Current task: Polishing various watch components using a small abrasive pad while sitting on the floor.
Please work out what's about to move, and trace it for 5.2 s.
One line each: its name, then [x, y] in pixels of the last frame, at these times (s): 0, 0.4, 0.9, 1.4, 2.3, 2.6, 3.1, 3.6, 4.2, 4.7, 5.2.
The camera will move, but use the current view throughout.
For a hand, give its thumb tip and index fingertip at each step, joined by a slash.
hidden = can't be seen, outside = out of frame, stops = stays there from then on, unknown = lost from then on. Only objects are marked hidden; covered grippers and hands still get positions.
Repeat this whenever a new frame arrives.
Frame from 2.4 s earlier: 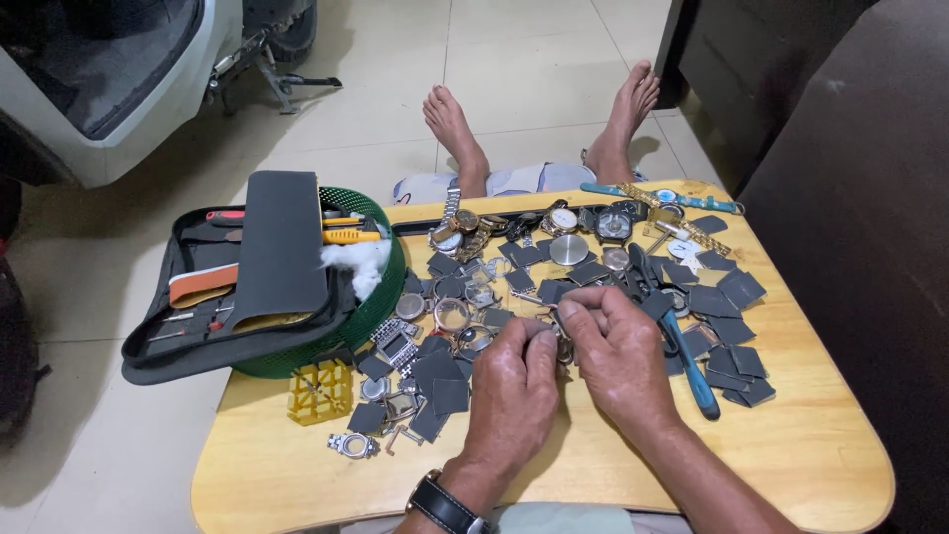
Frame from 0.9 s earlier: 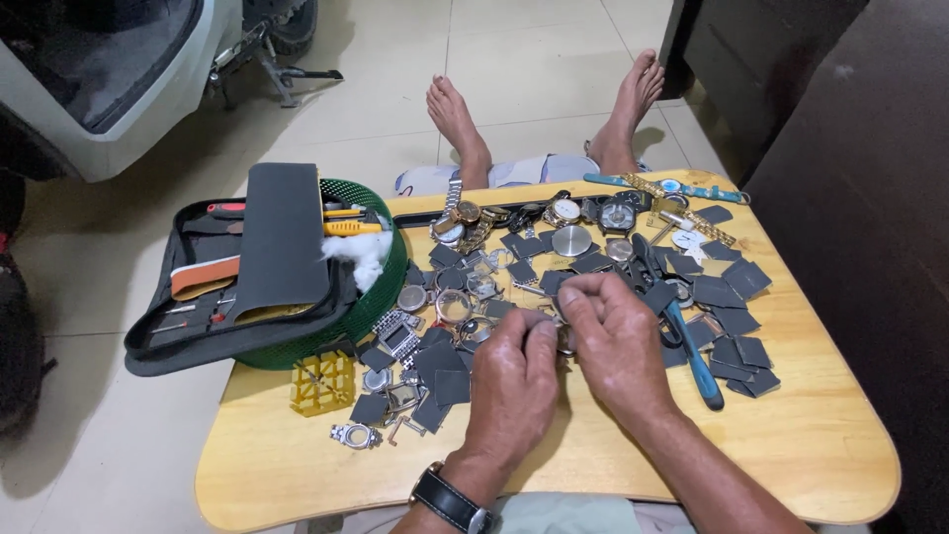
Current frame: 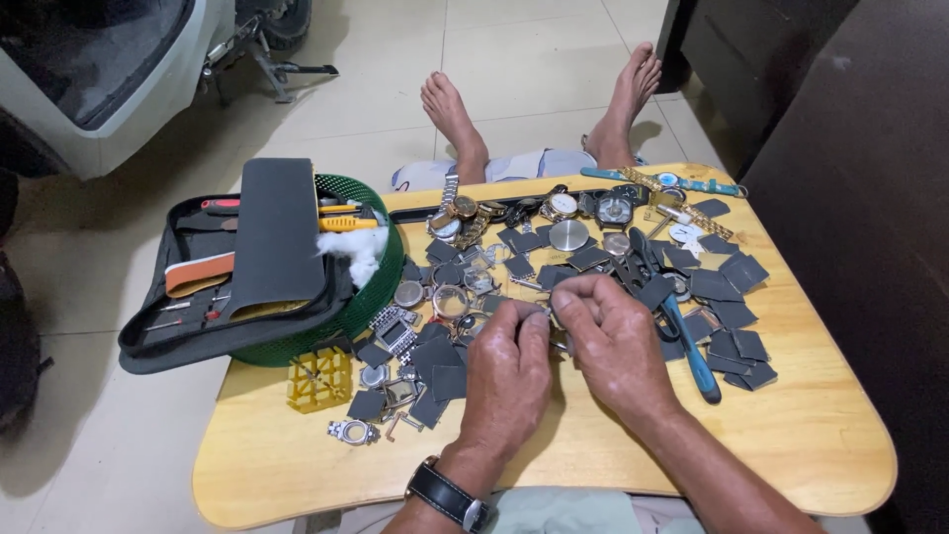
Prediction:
right hand: [560, 303]/[555, 302] [566, 292]/[563, 289] [561, 300]/[561, 292] [567, 300]/[563, 297] [565, 301]/[560, 299] [566, 302]/[560, 297] [568, 298]/[576, 279] [562, 303]/[561, 294] stops

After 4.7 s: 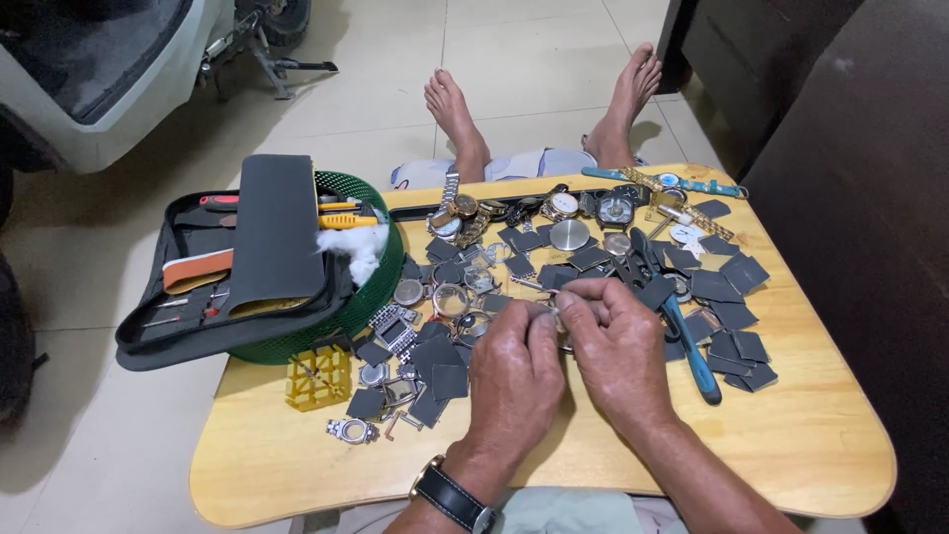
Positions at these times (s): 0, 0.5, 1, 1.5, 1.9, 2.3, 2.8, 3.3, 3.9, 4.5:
small dark abrasive pad: [558, 309] [556, 308] [557, 308] [559, 306] [563, 303] [555, 308] [552, 311] [551, 309] [584, 286] [559, 302]
right hand: [565, 305]/[562, 296] [562, 304]/[564, 292] [563, 303]/[560, 296] [567, 300]/[564, 297] [569, 295]/[568, 287] [563, 305]/[558, 301] [557, 307]/[555, 300] [559, 306]/[565, 286] [586, 289]/[592, 275] [565, 297]/[563, 287]

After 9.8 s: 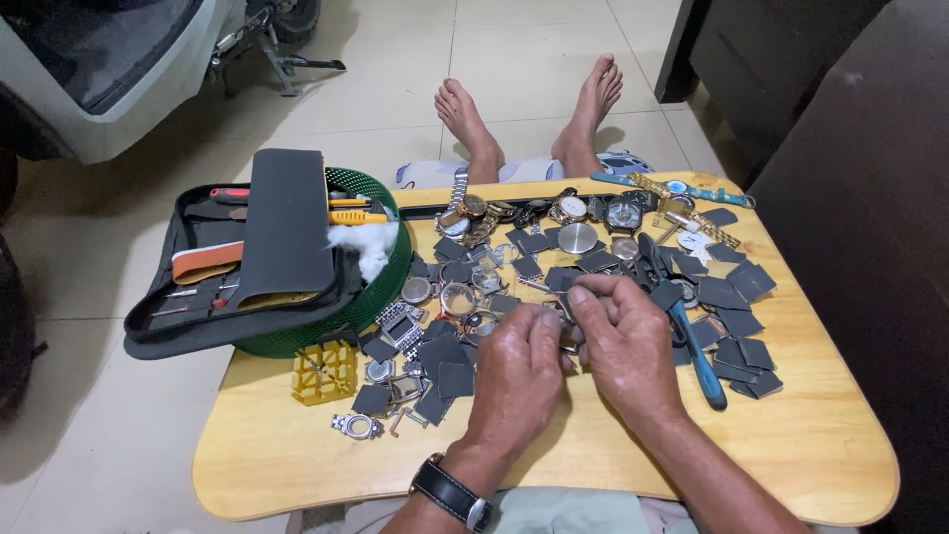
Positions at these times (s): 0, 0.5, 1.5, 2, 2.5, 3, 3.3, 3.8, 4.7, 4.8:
right hand: [576, 299]/[572, 291] [575, 300]/[572, 290] [570, 298]/[567, 288] [568, 296]/[563, 293] [565, 301]/[560, 303] [562, 307]/[555, 304] [564, 304]/[560, 300] stops

